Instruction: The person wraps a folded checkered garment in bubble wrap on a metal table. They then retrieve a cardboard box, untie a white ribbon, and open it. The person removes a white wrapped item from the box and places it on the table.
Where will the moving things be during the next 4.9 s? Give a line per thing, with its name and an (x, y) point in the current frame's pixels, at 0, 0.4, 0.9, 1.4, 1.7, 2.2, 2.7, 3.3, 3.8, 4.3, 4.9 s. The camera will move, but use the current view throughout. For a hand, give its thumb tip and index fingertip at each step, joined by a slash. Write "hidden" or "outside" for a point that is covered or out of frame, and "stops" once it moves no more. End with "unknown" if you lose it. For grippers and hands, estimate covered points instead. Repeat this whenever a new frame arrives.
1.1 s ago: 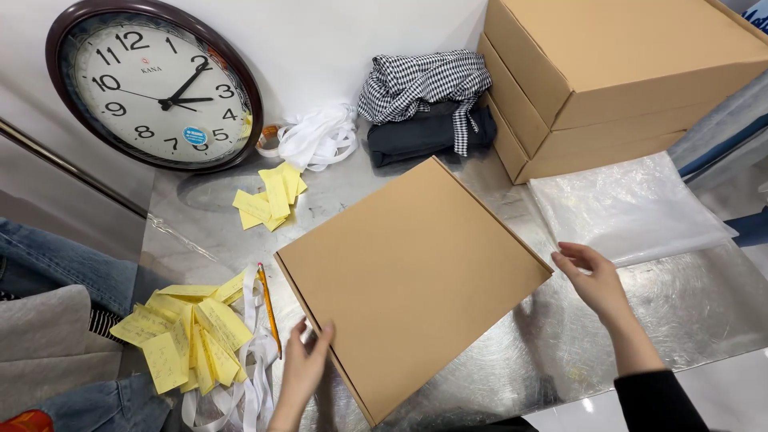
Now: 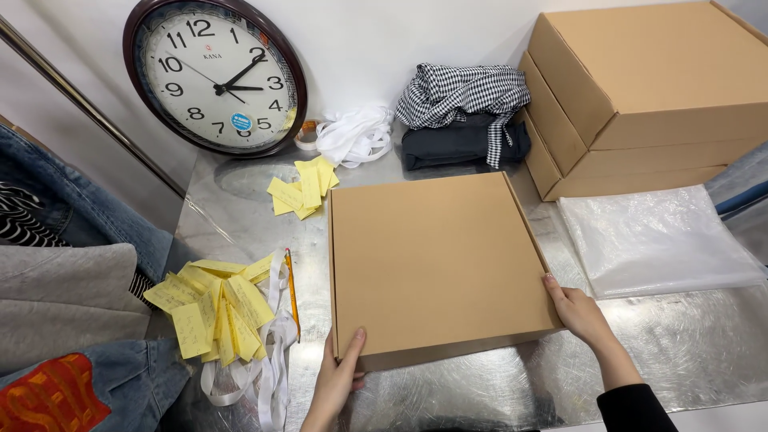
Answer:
brown cardboard mailer box: (438, 266) (438, 286) (415, 222) (405, 198) (403, 194) (403, 193) (403, 184) stops
white garment in clear plastic bag: hidden hidden (426, 241) (426, 241) (426, 241) (426, 240) (455, 214) (676, 338) (655, 351) (685, 344) (685, 344)
left hand: (361, 333)/(339, 326) (351, 388)/(365, 390) (277, 134)/(255, 91) (291, 115)/(290, 64) (335, 176)/(325, 137) (373, 224)/(342, 238) (450, 191)/(466, 183) (587, 304)/(590, 291) (584, 337)/(535, 305) (343, 196)/(346, 186) (321, 126)/(306, 125)
right hand: (547, 276)/(547, 308) (553, 271)/(538, 290) (499, 276)/(510, 267) (514, 279)/(510, 276) (512, 275)/(509, 272) (512, 273)/(510, 267) (508, 260)/(526, 231) outside/(764, 346) (743, 344)/(763, 345) (533, 264)/(535, 246) (512, 258)/(514, 239)

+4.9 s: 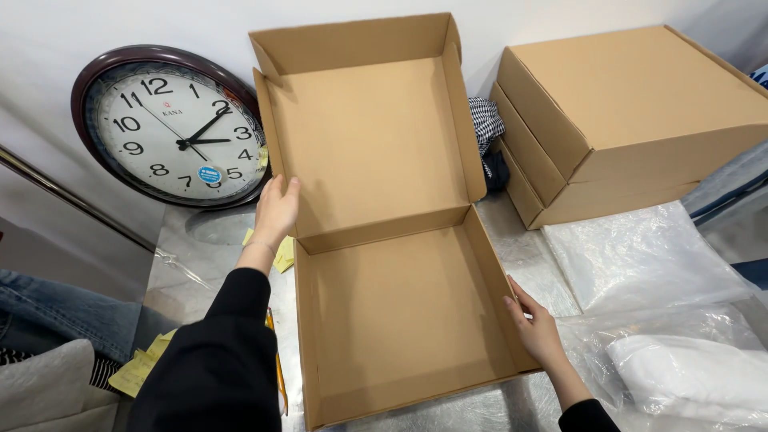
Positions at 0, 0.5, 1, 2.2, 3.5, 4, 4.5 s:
brown cardboard mailer box: (386, 234) (406, 275) (428, 334) (430, 295) (427, 308) (426, 312) (425, 281)
left hand: (295, 180)/(280, 176) (261, 283)/(281, 271) unknown
right hand: (508, 300)/(508, 278) (522, 287)/(515, 278) (553, 327)/(540, 316) (616, 256)/(592, 226) (593, 275)/(589, 211) (580, 338)/(567, 313) (535, 310)/(532, 305)

